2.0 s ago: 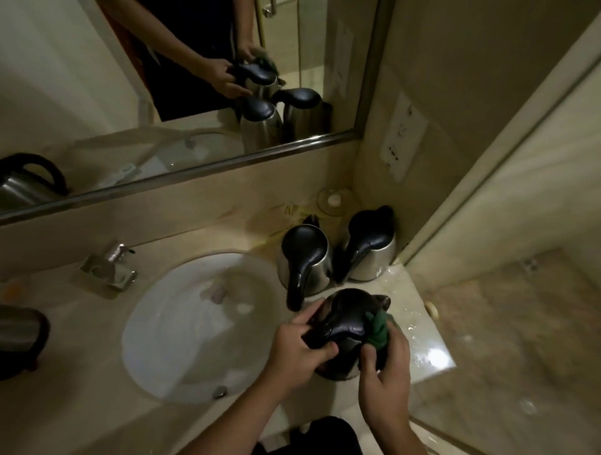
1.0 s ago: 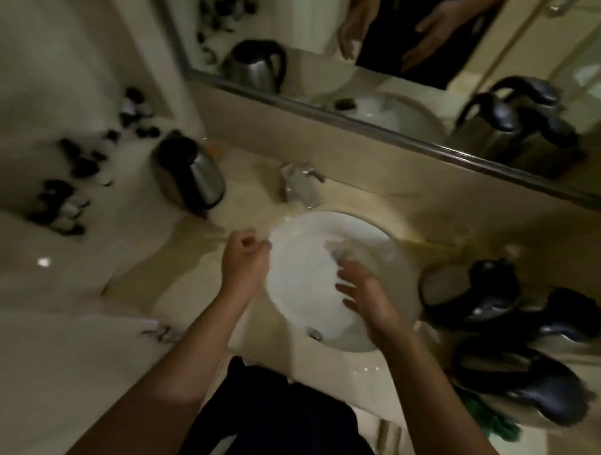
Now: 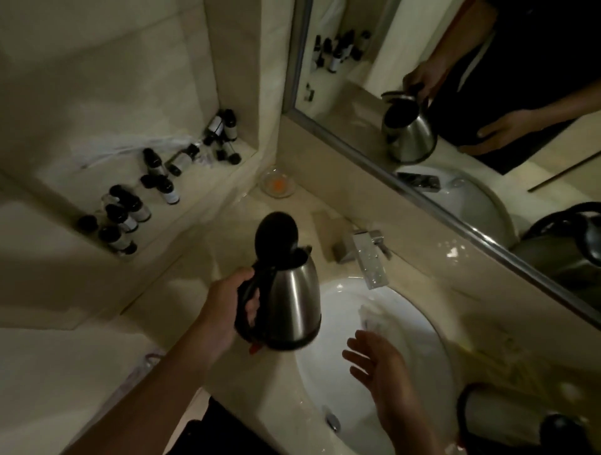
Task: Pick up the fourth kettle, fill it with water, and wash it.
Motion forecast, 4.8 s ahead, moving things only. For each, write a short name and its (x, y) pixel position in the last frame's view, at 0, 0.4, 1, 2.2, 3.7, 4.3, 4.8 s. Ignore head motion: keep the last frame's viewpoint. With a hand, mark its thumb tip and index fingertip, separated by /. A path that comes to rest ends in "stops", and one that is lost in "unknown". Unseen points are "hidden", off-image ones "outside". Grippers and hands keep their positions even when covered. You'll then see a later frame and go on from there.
steel kettle with black lid and red switch: (285, 298) (325, 340) (336, 327) (338, 319) (331, 311) stops
left hand: (253, 272)/(255, 293) (325, 308)/(305, 332) (328, 331)/(323, 328) (323, 314)/(329, 290) (323, 312)/(321, 289) stops
right hand: (366, 336)/(354, 336) (396, 268)/(398, 260) (390, 295)/(384, 289) (344, 315)/(376, 295) (343, 308)/(374, 290) stops

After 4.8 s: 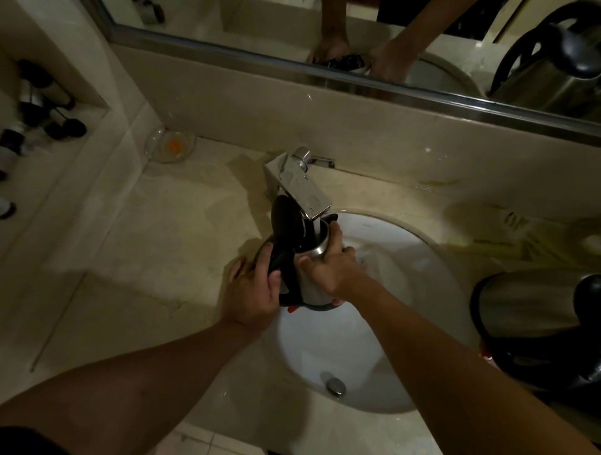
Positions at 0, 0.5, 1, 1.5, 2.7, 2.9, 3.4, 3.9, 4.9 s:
steel kettle with black lid and red switch: (305, 265) (304, 265) (306, 263) (306, 264) (314, 266) (313, 269) (312, 280) (320, 289) (409, 316)
left hand: (274, 271)/(267, 244) (273, 270)/(267, 242) (273, 269)/(266, 243) (275, 273)/(267, 244) (273, 273)/(263, 268) (273, 276)/(263, 272) (272, 289)/(264, 276) (280, 303)/(268, 298) (387, 325)/(390, 316)
right hand: (299, 256)/(334, 221) (297, 254)/(332, 220) (298, 254)/(333, 220) (299, 256)/(333, 221) (336, 158)/(328, 166) (325, 160)/(316, 175) (309, 241)/(330, 247) (352, 284)/(371, 291) outside

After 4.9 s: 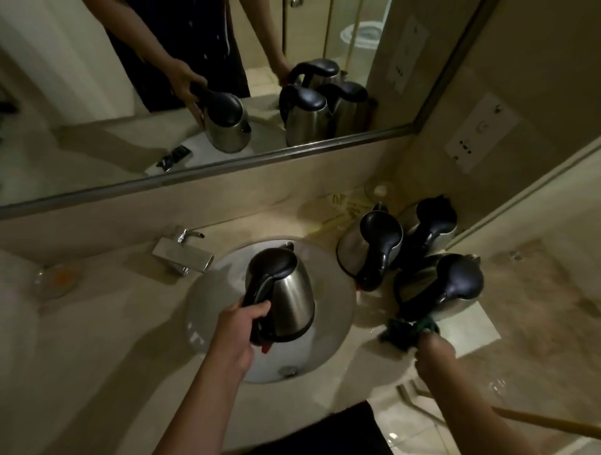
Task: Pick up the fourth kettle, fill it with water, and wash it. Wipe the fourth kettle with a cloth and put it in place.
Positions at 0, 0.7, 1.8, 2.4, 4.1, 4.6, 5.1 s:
steel kettle with black lid and red switch: (280, 294) (234, 296) (178, 286) (175, 283) (188, 252) (188, 262) (135, 253)
green cloth: (408, 333) (293, 217) (221, 212) (248, 257) (197, 342) (290, 239) (212, 289)
left hand: (269, 306)/(273, 300) (224, 306)/(232, 322) (139, 275)/(187, 281) (169, 292)/(174, 312) (122, 264)/(107, 273) (143, 285)/(142, 258) (110, 272)/(92, 251)
right hand: (422, 335)/(422, 341) (303, 210)/(288, 200) (210, 204)/(217, 184) (264, 226)/(245, 209) (199, 256)/(191, 260) (288, 222)/(265, 221) (223, 276)/(250, 220)

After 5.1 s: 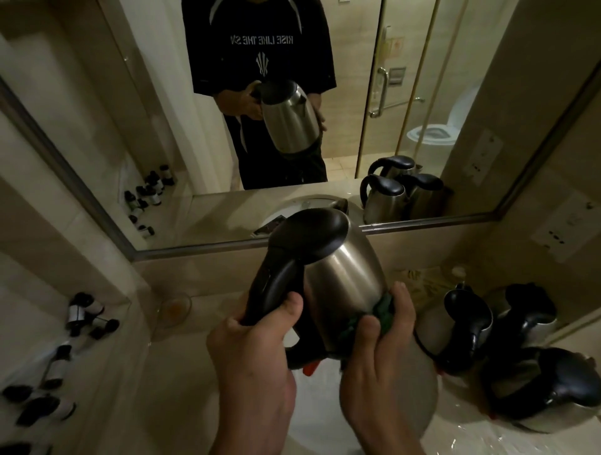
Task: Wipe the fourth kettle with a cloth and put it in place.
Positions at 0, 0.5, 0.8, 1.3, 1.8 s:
steel kettle with black lid and red switch: (321, 284) (328, 323) (372, 344) (495, 416) (488, 416)
green cloth: (374, 317) (353, 245) (411, 373) outside outside
left hand: (306, 295)/(295, 280) (307, 318)/(305, 310) (357, 355)/(352, 338) (481, 431)/(465, 376) (474, 440)/(450, 396)
right hand: (367, 313)/(385, 274) (296, 282)/(294, 248) (403, 366)/(412, 327) outside/(538, 449) (565, 454)/(554, 437)

